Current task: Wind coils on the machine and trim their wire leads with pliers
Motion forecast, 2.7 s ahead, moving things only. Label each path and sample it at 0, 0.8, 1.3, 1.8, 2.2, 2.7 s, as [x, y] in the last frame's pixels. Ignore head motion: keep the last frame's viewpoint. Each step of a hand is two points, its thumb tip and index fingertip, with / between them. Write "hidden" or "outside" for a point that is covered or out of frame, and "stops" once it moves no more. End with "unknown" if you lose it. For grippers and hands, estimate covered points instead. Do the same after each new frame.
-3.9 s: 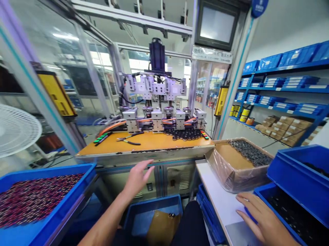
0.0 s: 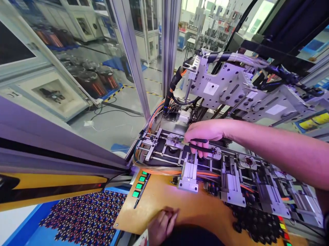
black-handled cutting pliers: [197, 145] [199, 149] [265, 168] [258, 165] [261, 168] [324, 181]
right hand: [184, 144]/[190, 150] [186, 143]/[191, 153] [233, 162]/[237, 164] [229, 160]/[235, 164] [235, 164]/[238, 166] [285, 176]/[288, 175]

